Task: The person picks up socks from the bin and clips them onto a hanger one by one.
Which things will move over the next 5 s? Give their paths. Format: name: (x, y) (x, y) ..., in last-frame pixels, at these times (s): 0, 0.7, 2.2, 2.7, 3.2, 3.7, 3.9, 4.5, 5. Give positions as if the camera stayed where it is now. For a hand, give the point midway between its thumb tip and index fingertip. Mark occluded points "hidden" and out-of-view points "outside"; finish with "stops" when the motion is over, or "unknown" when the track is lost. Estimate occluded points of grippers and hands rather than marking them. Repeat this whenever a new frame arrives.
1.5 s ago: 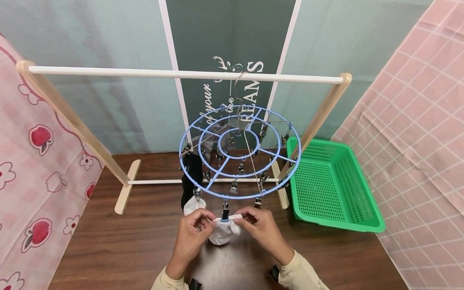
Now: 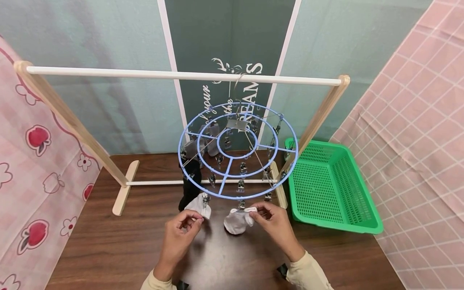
white sock: (238, 220) (251, 215) (268, 199) (270, 196) (274, 193) (278, 187) (279, 185) (279, 178) (279, 175)
left hand: (205, 222) (198, 222) (192, 221) (195, 219) (195, 221) stops
right hand: (255, 214) (270, 209) (288, 193) (290, 189) (294, 186) (296, 180) (298, 177) stops

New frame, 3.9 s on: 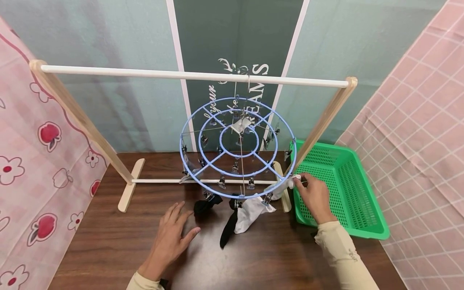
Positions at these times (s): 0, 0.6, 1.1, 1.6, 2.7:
right hand: (302, 179) (304, 175) (302, 178) (300, 184) (303, 202)

